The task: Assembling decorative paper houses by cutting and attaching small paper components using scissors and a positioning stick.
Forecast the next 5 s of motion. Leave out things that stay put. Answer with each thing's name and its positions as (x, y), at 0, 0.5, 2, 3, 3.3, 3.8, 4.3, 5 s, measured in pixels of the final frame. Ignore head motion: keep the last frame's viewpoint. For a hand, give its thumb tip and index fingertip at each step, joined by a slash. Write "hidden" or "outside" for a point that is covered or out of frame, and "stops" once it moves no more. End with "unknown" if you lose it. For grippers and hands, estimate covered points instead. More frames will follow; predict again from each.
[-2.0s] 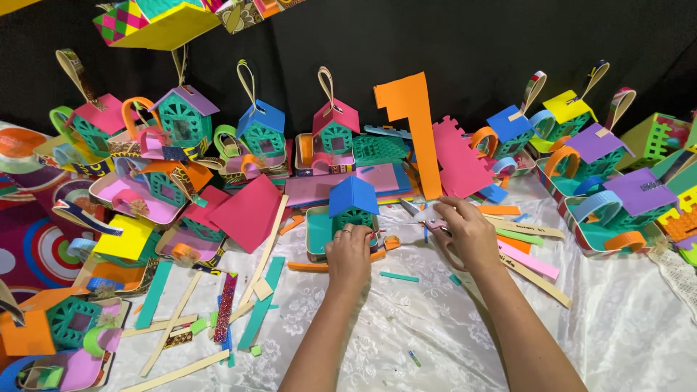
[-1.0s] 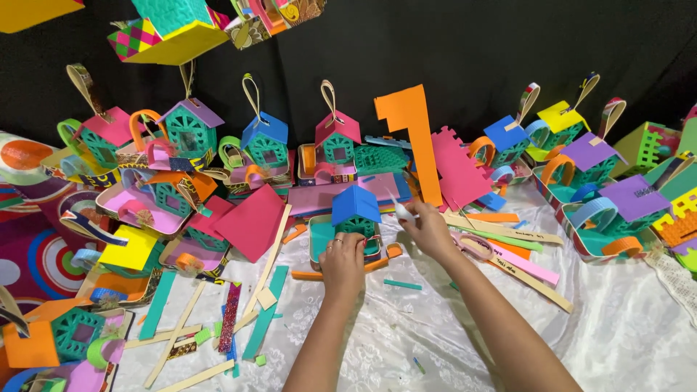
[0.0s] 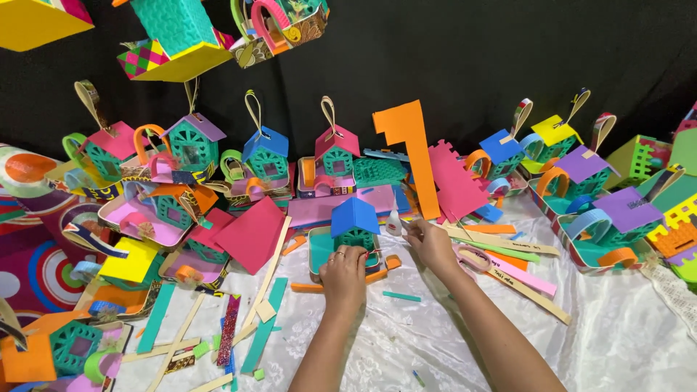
left hand: (364, 255)/(365, 254) (366, 252)/(369, 253) (387, 248)/(388, 249) (392, 263)/(384, 246) (390, 260)/(385, 244) (394, 258)/(389, 248) stops
right hand: (408, 240)/(408, 228) (399, 263)/(401, 260) (394, 252)/(390, 245) (397, 243)/(393, 241) (398, 244)/(393, 242) stops

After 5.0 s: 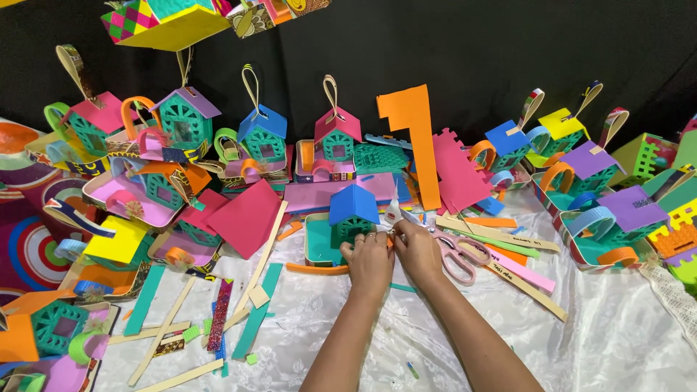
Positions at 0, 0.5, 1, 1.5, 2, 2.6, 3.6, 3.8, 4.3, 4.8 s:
thin positioning stick: hidden hidden (403, 234) (392, 227) (392, 225) (402, 229) (394, 227) (397, 234) (390, 230) (391, 227)
left hand: (391, 249)/(386, 240) (389, 247)/(386, 237) (388, 247)/(387, 234) (388, 251)/(383, 227) (388, 252)/(393, 239) (390, 251)/(395, 245) (397, 256)/(385, 230) (405, 261)/(394, 237) (388, 257)/(387, 238) (389, 256)/(386, 240)
right hand: (396, 238)/(395, 235) (395, 240)/(396, 232) (397, 238)/(396, 227) (398, 236)/(392, 228) (406, 236)/(395, 224) (404, 231)/(408, 210) (407, 234)/(400, 222) (406, 236)/(396, 225) (408, 242)/(395, 236) (406, 242)/(399, 218)

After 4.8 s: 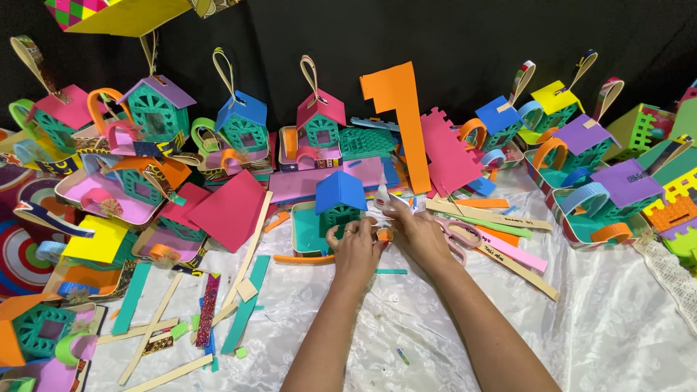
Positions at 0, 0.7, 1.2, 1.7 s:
right hand: (395, 228)/(387, 203) (399, 225)/(389, 210) (392, 228)/(382, 208) (387, 240)/(384, 227)

